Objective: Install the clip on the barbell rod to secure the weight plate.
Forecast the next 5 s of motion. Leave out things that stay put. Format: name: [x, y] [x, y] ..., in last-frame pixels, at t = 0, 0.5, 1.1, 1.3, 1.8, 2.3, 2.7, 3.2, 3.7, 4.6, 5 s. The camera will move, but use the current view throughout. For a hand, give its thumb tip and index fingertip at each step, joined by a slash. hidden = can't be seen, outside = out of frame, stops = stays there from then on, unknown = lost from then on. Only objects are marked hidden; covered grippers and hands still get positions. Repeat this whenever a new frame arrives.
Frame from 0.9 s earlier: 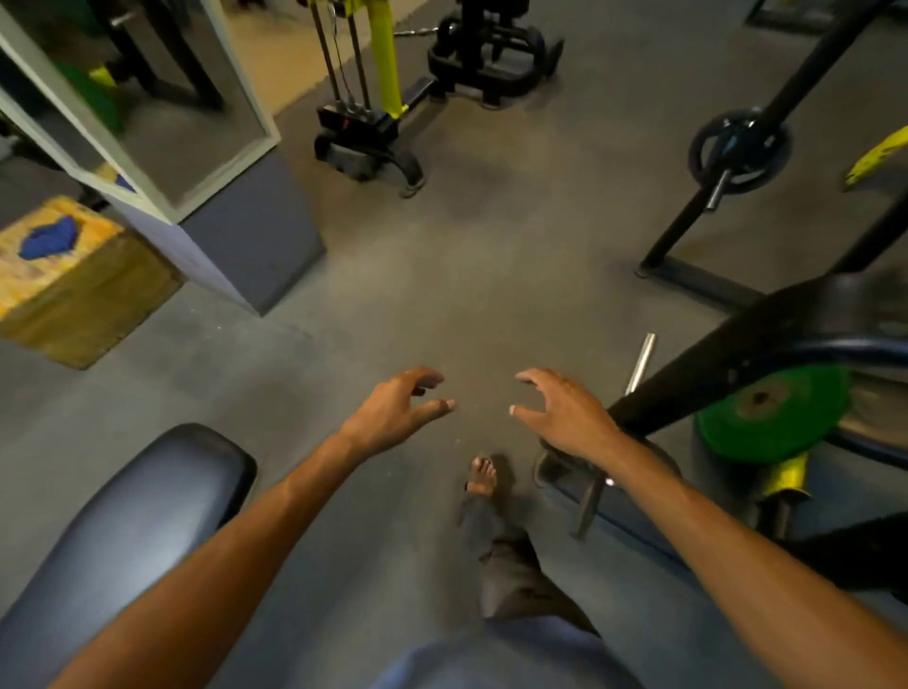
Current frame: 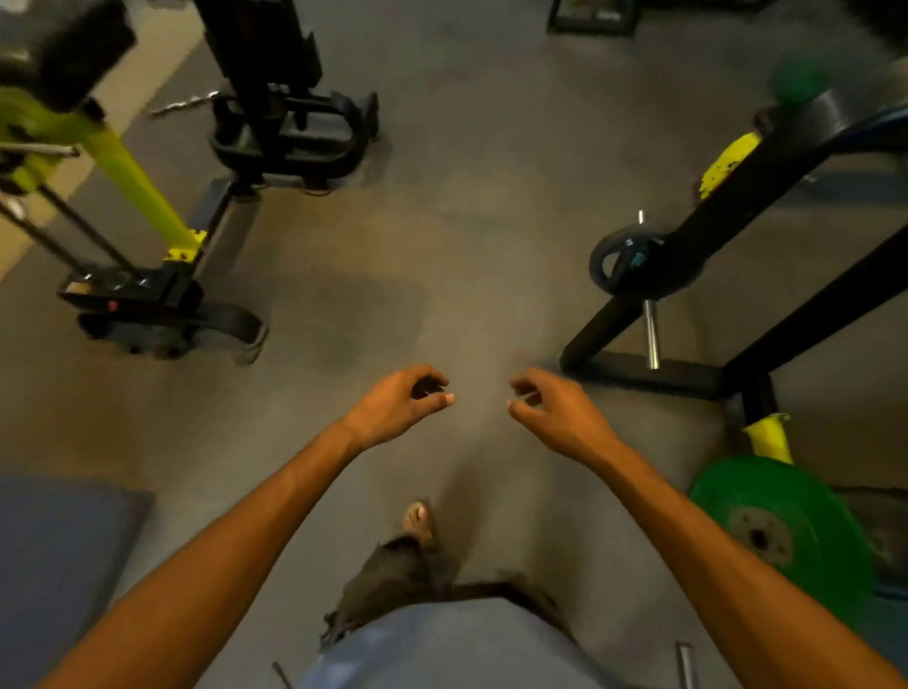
left hand: [452, 396]/[446, 384] [522, 171]/[519, 173] [650, 39]/[650, 45] [703, 14]/[701, 24] outside outside outside outside outside outside outside
right hand: [508, 404]/[513, 384] [559, 178]/[563, 180] [673, 51]/[677, 56] [727, 20]/[732, 28] outside outside outside outside outside outside outside

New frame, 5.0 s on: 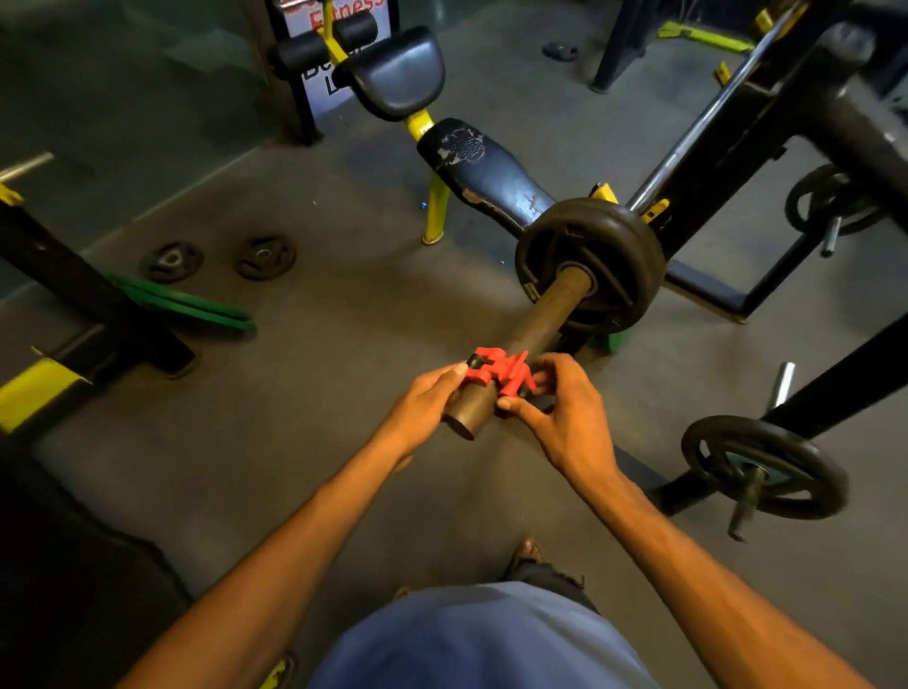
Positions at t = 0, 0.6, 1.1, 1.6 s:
red barbell collar clip: [499, 374] [569, 287] stops
left hand: [462, 371]/[482, 366] [548, 282]/[557, 277] [571, 256]/[564, 277] [554, 270]/[554, 279]
right hand: [498, 402]/[533, 368] [586, 304]/[579, 321] [568, 266]/[557, 288] [575, 270]/[561, 291]

